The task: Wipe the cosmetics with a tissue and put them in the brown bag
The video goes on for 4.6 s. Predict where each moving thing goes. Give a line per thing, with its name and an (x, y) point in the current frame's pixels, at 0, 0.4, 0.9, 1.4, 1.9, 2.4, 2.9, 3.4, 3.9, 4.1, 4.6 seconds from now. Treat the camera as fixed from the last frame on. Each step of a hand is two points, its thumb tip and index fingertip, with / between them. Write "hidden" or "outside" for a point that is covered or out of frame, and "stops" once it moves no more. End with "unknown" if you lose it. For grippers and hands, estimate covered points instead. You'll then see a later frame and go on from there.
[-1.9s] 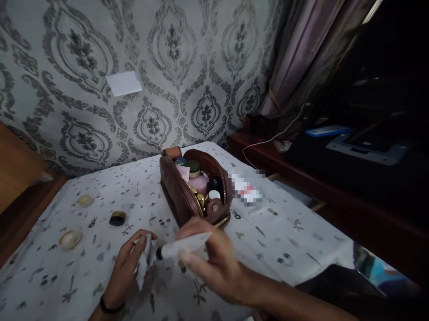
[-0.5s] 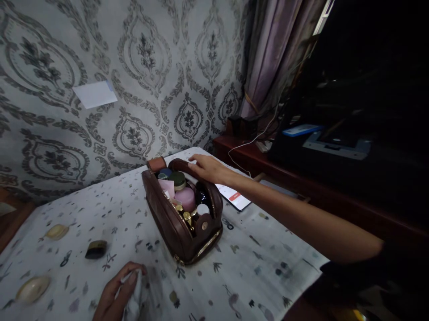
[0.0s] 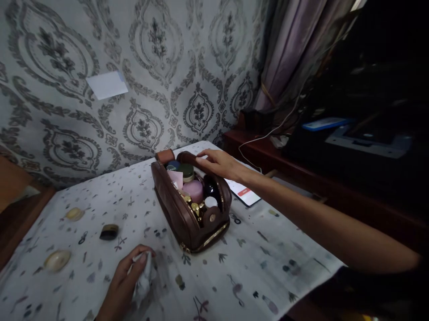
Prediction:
white cosmetic tube: (202, 160) (198, 173) stops
white tissue: (143, 278) (131, 261) (21, 258) (71, 258) (125, 258) (134, 263) (131, 267) (127, 270) (134, 270) (129, 270) (133, 269)
small frosted jar with gold lid: (57, 260) (57, 260) (57, 260) (55, 262) (93, 256) (139, 249) (139, 254) (137, 260) (144, 260) (141, 265) (135, 254)
left hand: (148, 250)/(152, 256) (129, 241)/(135, 244) (31, 247)/(39, 241) (67, 252)/(66, 246) (131, 249)/(133, 239) (137, 259)/(140, 236) (130, 249)/(138, 240) (127, 246)/(133, 238) (134, 251)/(141, 240) (127, 247)/(135, 242) (133, 254)/(138, 240)
right hand: (195, 159)/(196, 159) (204, 164)/(202, 160) (155, 271)/(141, 271) (125, 279)/(127, 277) (142, 254)/(134, 257) (144, 253)/(139, 253) (139, 264)/(139, 253) (132, 278)/(138, 253) (143, 270)/(137, 257) (137, 278)/(136, 259) (137, 261)/(142, 247)

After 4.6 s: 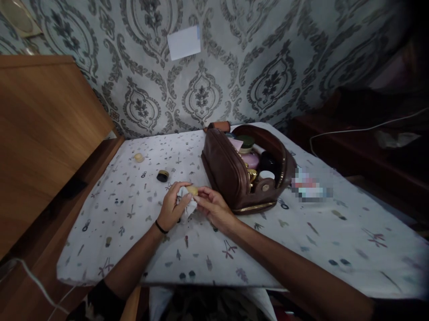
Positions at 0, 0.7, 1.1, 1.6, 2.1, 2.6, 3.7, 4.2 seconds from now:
left hand: (190, 192)/(191, 186) (180, 185)/(182, 182) (190, 196)/(193, 187) (189, 196)/(192, 188) (182, 188)/(186, 186) (189, 195)/(191, 189) (184, 189)/(186, 188) (185, 188)/(188, 189)
right hand: (193, 197)/(194, 192) (195, 194)/(192, 189) (194, 196)/(192, 192) (195, 195)/(196, 196) (195, 195)/(191, 193) (192, 200)/(192, 193) (189, 205)/(188, 192) (189, 204)/(188, 191)

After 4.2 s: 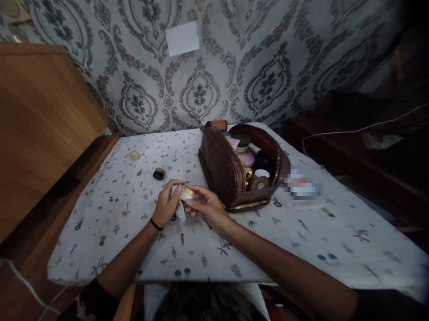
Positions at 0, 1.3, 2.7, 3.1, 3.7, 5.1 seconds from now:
white tissue: (179, 205) (178, 209) hidden (187, 208) hidden (187, 211)
small frosted jar with gold lid: (187, 194) (187, 193) (257, 162) (249, 167) (252, 168) (248, 170)
right hand: (185, 201)/(185, 188) (188, 199)/(186, 185) (263, 168)/(257, 154) (263, 170)/(255, 168) (264, 172)/(262, 175) (279, 175)/(274, 183)

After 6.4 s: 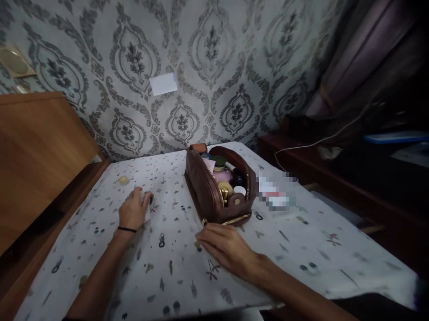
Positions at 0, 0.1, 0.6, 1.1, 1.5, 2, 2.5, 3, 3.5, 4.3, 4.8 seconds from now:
white tissue: hidden hidden (162, 216) (165, 232) (159, 228) (166, 232) (158, 225) (169, 223) (164, 232) (164, 228) (168, 229)
small dark jar with olive-gold lid: (149, 197) (148, 196) (168, 212) (172, 218) (169, 220) (170, 215) (169, 219) (174, 211) (172, 218) (171, 215) (171, 214)
left hand: (149, 194)/(145, 192) (152, 195)/(145, 193) (171, 214)/(171, 206) (171, 211)/(172, 212) (165, 203)/(170, 208) (170, 213)/(171, 211) (165, 204)/(169, 206) (164, 206)/(171, 199) (165, 204)/(175, 208) (165, 203)/(172, 206) (174, 217)/(174, 209)
right hand: (200, 237)/(196, 242) (185, 237)/(182, 241) (175, 213)/(175, 220) (176, 219)/(172, 215) (175, 227)/(174, 213) (175, 219)/(176, 217) (168, 231)/(170, 214) (170, 221)/(172, 207) (166, 232)/(169, 211) (167, 226)/(175, 212) (175, 209)/(175, 222)

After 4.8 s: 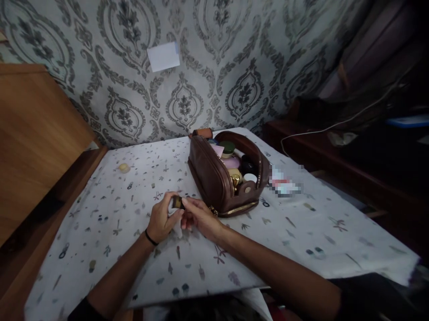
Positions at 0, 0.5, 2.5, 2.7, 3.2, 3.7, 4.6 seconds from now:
small dark jar with olive-gold lid: (178, 202) (176, 208) (184, 209) (218, 179) (240, 159) (232, 157) (231, 156)
left hand: (181, 206)/(179, 197) (173, 194)/(175, 203) unknown
right hand: (182, 198)/(182, 210) (174, 222)/(179, 207) (182, 223)/(185, 199) (217, 192)/(222, 167) (236, 164)/(238, 152) (234, 163)/(237, 160) (229, 160)/(238, 166)

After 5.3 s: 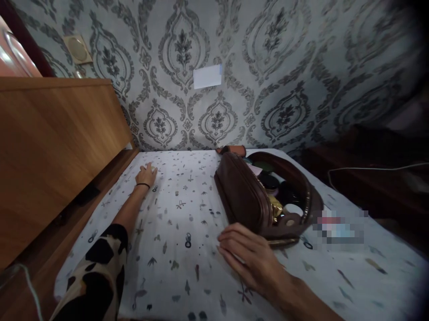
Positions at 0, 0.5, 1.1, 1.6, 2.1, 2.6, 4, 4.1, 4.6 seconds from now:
white tissue: (170, 195) (162, 181) (200, 231) (195, 232) (193, 235) (194, 233) (193, 225) (199, 225) (192, 227)
small pale yellow jar: (161, 173) (166, 175) (208, 219) (204, 226) (203, 222) (203, 223) (202, 223) (207, 218) (202, 224)
left hand: (156, 168)/(151, 165) (169, 174)/(165, 174) (211, 215)/(206, 214) (204, 211)/(200, 209) (203, 207)/(203, 210) (203, 205)/(203, 212) (194, 202)/(196, 200) (199, 208)/(199, 200) (196, 203)/(197, 202)
right hand: (222, 245)/(219, 252) (202, 221)/(199, 215) (201, 227)/(199, 208) (200, 233)/(199, 223) (196, 232)/(199, 215) (195, 233)/(197, 216) (198, 232)/(198, 215) (200, 228)/(204, 216) (195, 234)/(197, 216)

